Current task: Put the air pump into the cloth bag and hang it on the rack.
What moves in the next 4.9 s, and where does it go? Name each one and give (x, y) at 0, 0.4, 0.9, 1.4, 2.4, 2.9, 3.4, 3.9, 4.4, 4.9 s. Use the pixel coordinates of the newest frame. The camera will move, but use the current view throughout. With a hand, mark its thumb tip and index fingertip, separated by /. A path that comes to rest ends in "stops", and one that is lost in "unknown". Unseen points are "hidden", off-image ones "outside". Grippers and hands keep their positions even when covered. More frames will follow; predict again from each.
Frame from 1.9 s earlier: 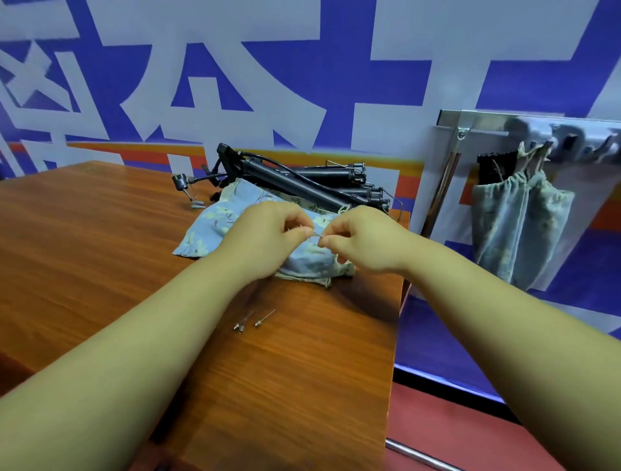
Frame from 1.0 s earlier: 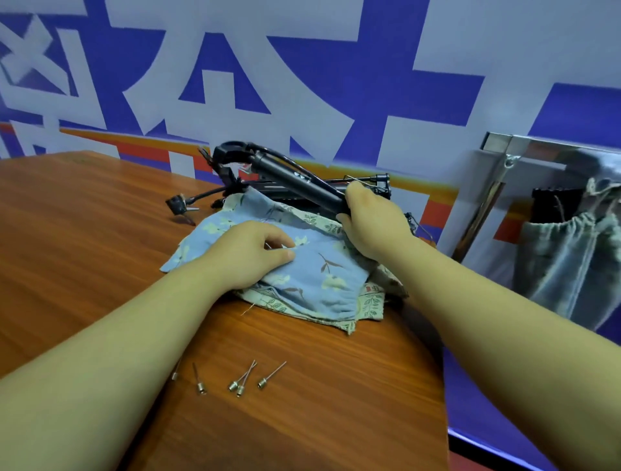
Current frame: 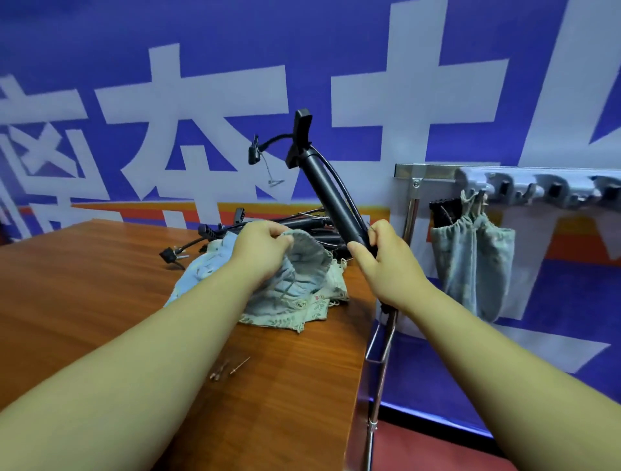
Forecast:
black air pump: (342, 209) (381, 163) outside outside outside outside outside outside outside outside
blue floral drawstring bag: (267, 277) (296, 265) (535, 316) outside outside outside outside outside outside outside
left hand: (288, 236)/(294, 242) (302, 147)/(310, 147) (550, 188)/(552, 190) (605, 416)/outside outside (456, 462)/(448, 437) (437, 452)/(427, 419) (458, 465)/(466, 432) outside/(507, 447) outside
right hand: (352, 242)/(373, 247) (386, 206)/(414, 217) outside outside outside outside outside outside outside outside

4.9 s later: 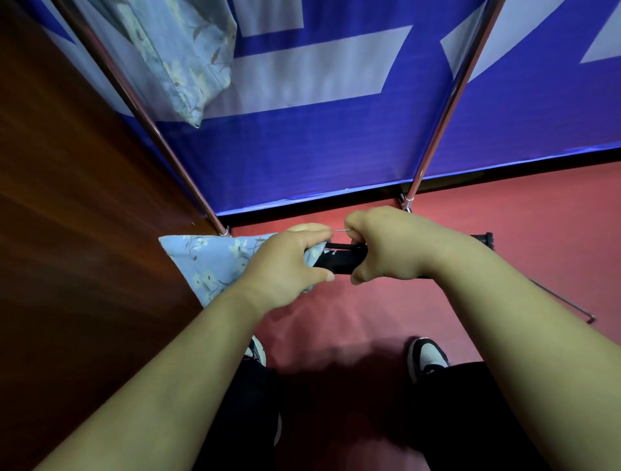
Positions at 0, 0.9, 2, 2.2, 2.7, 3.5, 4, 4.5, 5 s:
black air pump: (354, 259) (318, 243) (295, 208) (272, 195) (275, 201) (268, 198) (275, 199) (281, 200) (287, 200)
blue floral drawstring bag: (228, 264) (241, 307) (304, 299) (305, 291) (308, 300) (305, 279) (306, 278) (305, 282) (316, 290)
metal inflation needle: (341, 230) hidden hidden hidden (317, 261) hidden hidden hidden hidden
left hand: (332, 278)/(334, 239) (305, 269)/(308, 249) (307, 209)/(301, 185) (283, 194)/(275, 170) (283, 198)/(277, 173) (280, 195)/(270, 166) (285, 208)/(278, 176) (286, 209)/(283, 177) (298, 217)/(293, 183)
right hand: (353, 277)/(366, 244) (371, 232)/(389, 197) (342, 203)/(373, 195) (349, 210)/(356, 223) (325, 258)/(305, 228) (311, 269)/(331, 250) (315, 247)/(320, 231) (334, 229)/(340, 222) (328, 223)/(332, 210)

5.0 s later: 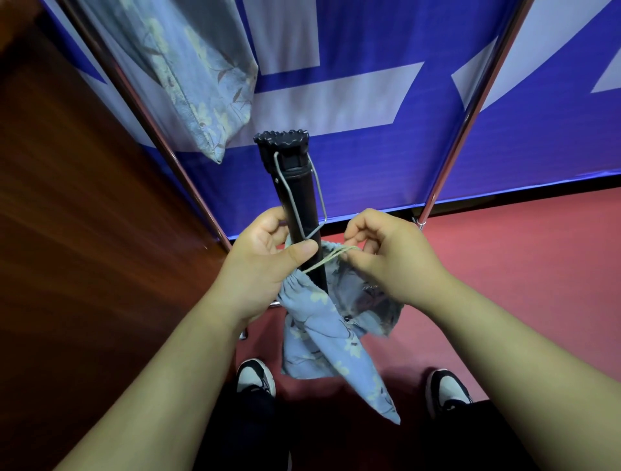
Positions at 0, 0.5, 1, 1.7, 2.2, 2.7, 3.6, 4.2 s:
black air pump: (306, 233) (314, 241) (318, 239) (306, 247) (310, 251) (319, 255) (340, 264) (342, 270)
blue floral drawstring bag: (335, 325) (345, 328) (348, 340) (346, 336) (346, 342) (355, 344) (354, 311) (347, 290)
left hand: (316, 250)/(311, 216) (318, 254)/(320, 221) (323, 257)/(333, 227) (310, 232)/(312, 213) (309, 233)/(231, 147) (312, 237)/(296, 193) (323, 250)/(335, 216) (353, 272)/(350, 237)
right hand: (345, 254)/(350, 242) (344, 253)/(344, 220) (332, 218)/(340, 208) (326, 242)/(341, 233) (344, 250)/(349, 234) (342, 240)/(347, 229) (360, 220)/(367, 211) (345, 233)/(351, 225)

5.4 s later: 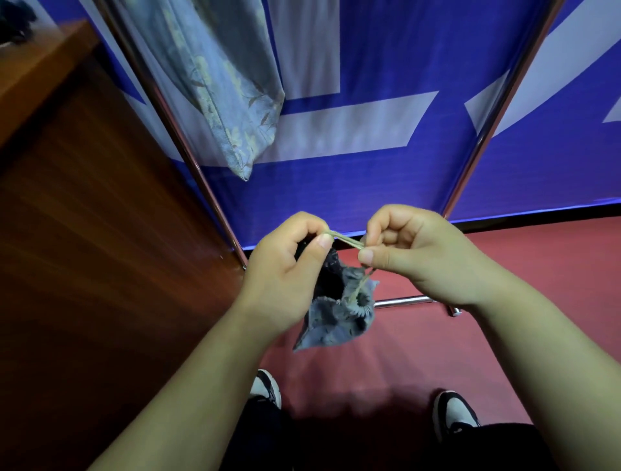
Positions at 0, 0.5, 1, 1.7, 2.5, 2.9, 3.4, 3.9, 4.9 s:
black air pump: (328, 280) (309, 292) (265, 51) outside outside stops
blue floral drawstring bag: (338, 306) (352, 343) (302, 186) (238, 34) (276, 16) stops
left hand: (326, 238)/(332, 248) (318, 172)/(314, 189) outside outside unknown
right hand: (356, 259)/(369, 248) (364, 134)/(394, 100) outside outside unknown

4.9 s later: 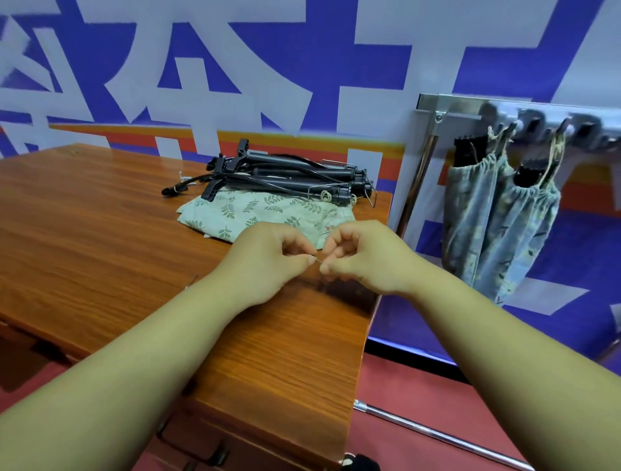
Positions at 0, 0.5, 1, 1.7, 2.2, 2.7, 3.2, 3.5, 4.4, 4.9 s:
black air pump: (283, 186) (283, 186) (283, 186) (282, 179) (316, 158) (352, 164) (378, 133) (441, 101) outside (599, 381)
green leaf-print cloth bag: (264, 216) (264, 216) (264, 216) (264, 216) (264, 216) (263, 207) (291, 179) (348, 152) (585, 399) (511, 428)
metal inflation needle: (318, 259) (322, 197) hidden hidden hidden hidden hidden hidden hidden hidden
left hand: (312, 256)/(314, 255) (297, 207)/(296, 206) (287, 210)/(287, 208) (287, 221)/(287, 212) (318, 227)/(301, 214) (306, 211)/(306, 219) (294, 101)/(299, 106) (366, 18)/(374, 25) (607, 333)/outside (506, 386)/(514, 378)
right hand: (324, 269)/(325, 256) (329, 203)/(321, 190) (304, 172)/(299, 176) (294, 189)/(304, 178) (328, 179)/(349, 174) (360, 187)/(382, 189) (379, 155)/(406, 165) (442, 128)/(471, 138) outside (584, 385)/outside

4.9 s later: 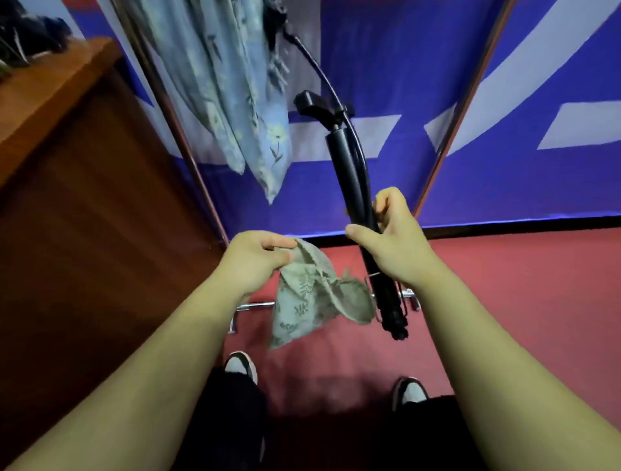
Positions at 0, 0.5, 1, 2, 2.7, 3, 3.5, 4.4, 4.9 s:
black air pump: (363, 218) (347, 255) (383, 264) (404, 275) (395, 289) (394, 288) (384, 272) (342, 216) (321, 228)
green leaf-print cloth bag: (310, 293) (253, 278) (286, 281) (284, 284) (303, 278) (320, 279) (277, 266) (316, 307) (313, 297)
left hand: (292, 256)/(296, 245) (262, 254)/(264, 243) (268, 266)/(270, 245) (275, 271)/(282, 246) (313, 280)/(326, 251) (314, 280)/(326, 256) (334, 284)/(332, 268) (336, 274)/(326, 274) (327, 263)/(326, 252)
right hand: (348, 229)/(379, 214) (330, 247)/(347, 245) (371, 273)/(385, 266) (370, 280)/(370, 273) (362, 285)/(354, 284) (363, 286)/(367, 272) (349, 284)/(357, 259) (338, 228)/(334, 223) (334, 241)/(338, 231)

